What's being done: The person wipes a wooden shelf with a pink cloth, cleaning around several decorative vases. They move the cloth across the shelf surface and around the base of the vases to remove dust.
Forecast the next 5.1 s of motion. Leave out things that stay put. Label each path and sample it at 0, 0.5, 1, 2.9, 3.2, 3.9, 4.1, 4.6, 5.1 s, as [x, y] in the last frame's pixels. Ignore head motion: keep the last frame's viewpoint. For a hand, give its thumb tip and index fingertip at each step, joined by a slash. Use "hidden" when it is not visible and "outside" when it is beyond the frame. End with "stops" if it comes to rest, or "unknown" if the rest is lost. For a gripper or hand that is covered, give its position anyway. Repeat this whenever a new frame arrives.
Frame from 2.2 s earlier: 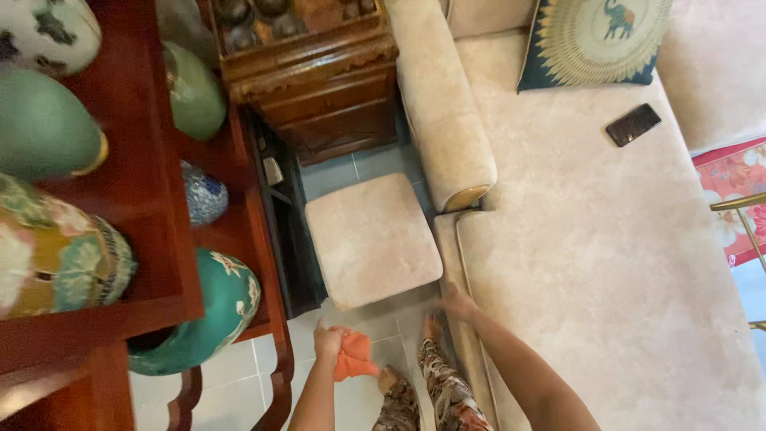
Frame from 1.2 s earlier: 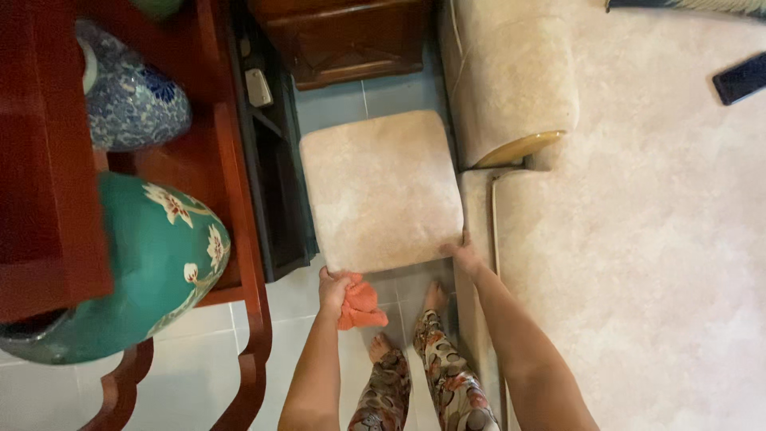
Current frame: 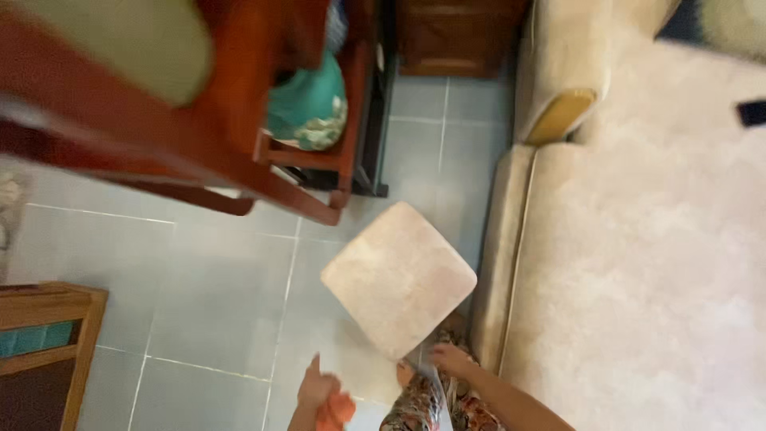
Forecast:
pink cloth: [336, 411] outside outside hidden [419, 171] [383, 0] [378, 16] outside outside
right hand: [424, 355]/[425, 353] [524, 382]/[531, 388] [499, 379]/[500, 374] [510, 51]/[514, 39] [443, 55]/[436, 66] [395, 7]/[391, 13] [377, 21]/[372, 28] outside outside

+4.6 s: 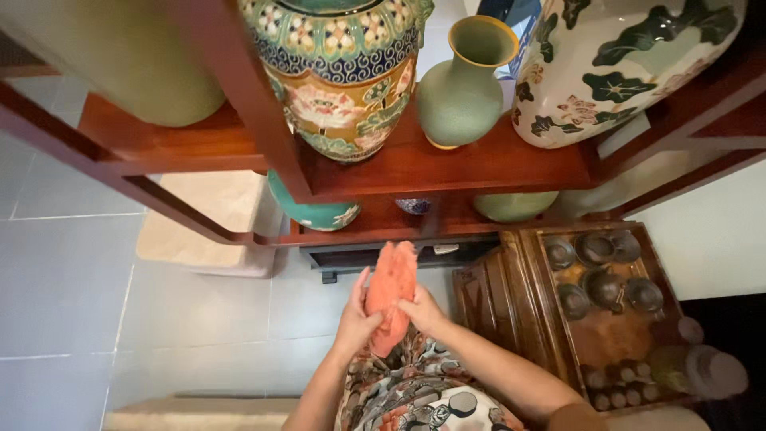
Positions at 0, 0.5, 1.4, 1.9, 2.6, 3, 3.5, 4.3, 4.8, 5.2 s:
pink cloth: [391, 293] [448, 264] [449, 171] [514, 164] [570, 158] [572, 174] outside outside outside [734, 119]
left hand: [383, 313]/[367, 268] [433, 281]/[437, 259] [409, 210]/[406, 169] [410, 215]/[411, 168] [411, 216]/[412, 169] [410, 216]/[410, 169] [412, 213]/[413, 166] [410, 211]/[410, 166] [410, 211]/[415, 166] [412, 212]/[417, 166]
right hand: [395, 301]/[390, 284] [472, 265]/[483, 233] [431, 183]/[429, 171] [516, 196]/[513, 171] [568, 171]/[575, 161] [556, 195]/[565, 187] [715, 92]/outside [728, 125]/[739, 106] outside [742, 138]/[743, 128]

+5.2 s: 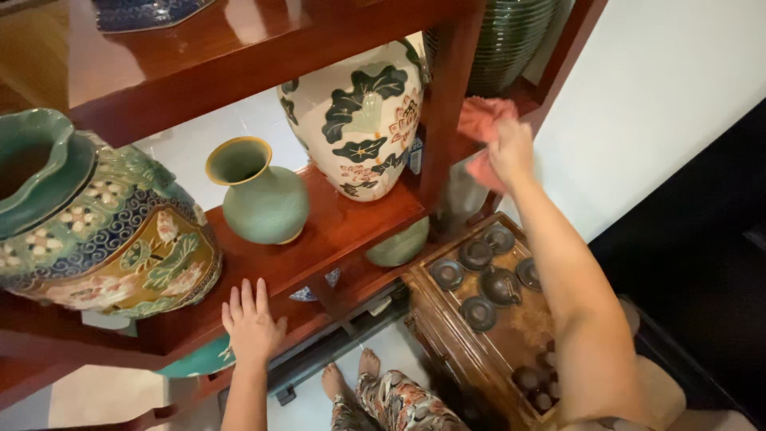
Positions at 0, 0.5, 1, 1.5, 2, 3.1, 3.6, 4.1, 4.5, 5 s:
pink cloth: [485, 129] [379, 85] [462, 25] [412, 18] [395, 28] [252, 299] [268, 282] [200, 328] outside [160, 381]
left hand: [284, 320]/[261, 280] [281, 323]/[259, 282] [282, 323]/[260, 283] [281, 324]/[258, 282] [284, 323]/[259, 282] [263, 296]/[223, 273] [299, 292]/[282, 276] [212, 335]/[199, 339] outside [163, 400]/[170, 378]
right hand: [498, 141]/[495, 133] [361, 119]/[374, 109] outside outside [427, 1]/outside [235, 295]/[219, 277] [318, 256]/[326, 233] [329, 284]/[322, 237] stops

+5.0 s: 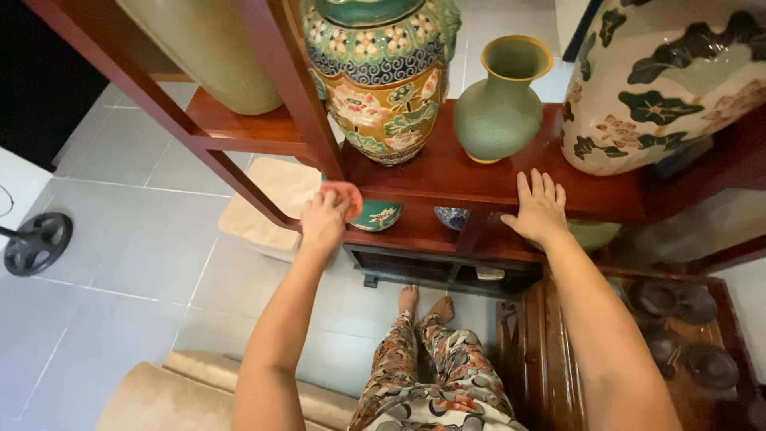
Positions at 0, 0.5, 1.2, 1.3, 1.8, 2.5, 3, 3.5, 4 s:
pink cloth: [342, 199] [345, 166] [351, 197] [360, 242] [336, 256] [310, 196] [314, 190] [319, 183] [315, 223]
left hand: [338, 212]/[348, 201] [346, 176]/[342, 159] [370, 187]/[368, 182] [374, 218]/[367, 218] [337, 250]/[326, 252] [314, 174]/[308, 157] [345, 150]/[346, 140] [341, 163]/[343, 164] [311, 215]/[318, 217]
right hand: [504, 217]/[522, 174] [507, 214]/[522, 172] [505, 219]/[523, 174] [504, 219]/[522, 175] [388, 288]/[387, 245] [521, 180]/[533, 167] [503, 182]/[521, 166] [503, 182]/[524, 167] [505, 185]/[526, 171]

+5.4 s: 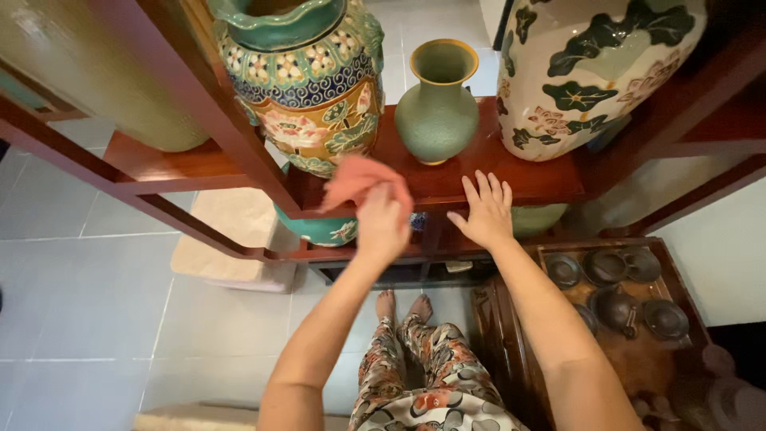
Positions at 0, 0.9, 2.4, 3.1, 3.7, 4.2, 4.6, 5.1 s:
pink cloth: [365, 184] [393, 182] [355, 203] [400, 193] [380, 199] [453, 261] outside outside
left hand: [403, 216]/[398, 205] [440, 218]/[423, 188] [376, 216]/[372, 204] [419, 219]/[421, 200] [401, 218]/[399, 202] [453, 208]/[454, 193] [387, 230]/[384, 188] [389, 232]/[385, 189]
right hand: [449, 214]/[464, 178] [462, 176]/[479, 162] [457, 181]/[473, 159] [458, 181]/[474, 158] [463, 181]/[476, 159] [447, 235]/[447, 219] [671, 29]/outside outside

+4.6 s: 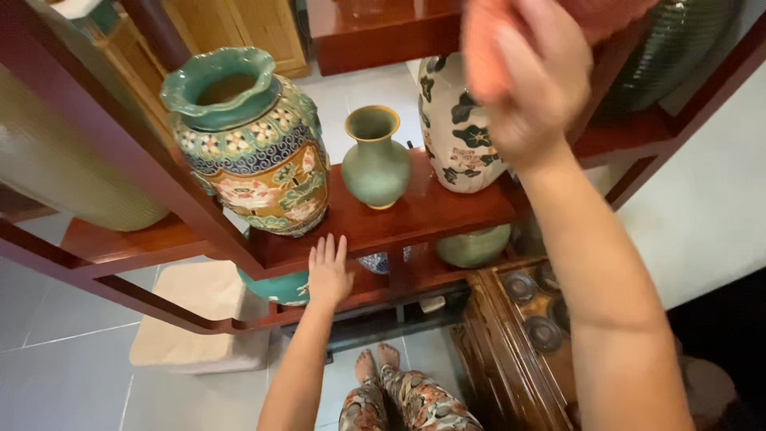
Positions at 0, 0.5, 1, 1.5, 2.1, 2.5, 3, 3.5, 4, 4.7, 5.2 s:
pink cloth: [515, 30] [366, 13] [470, 12] [542, 22] [580, 9] [638, 28] [638, 72] [570, 127] [560, 198] [669, 137] [609, 146]
right hand: [482, 87]/[501, 27] [276, 29]/[270, 36] [395, 34]/[375, 14] [510, 68]/[490, 45] [596, 11]/[579, 14] [623, 51]/[654, 8] [591, 111]/[615, 83] [548, 139]/[552, 125] [560, 207]/[558, 202] [640, 147]/[647, 123] [589, 176]/[597, 151]

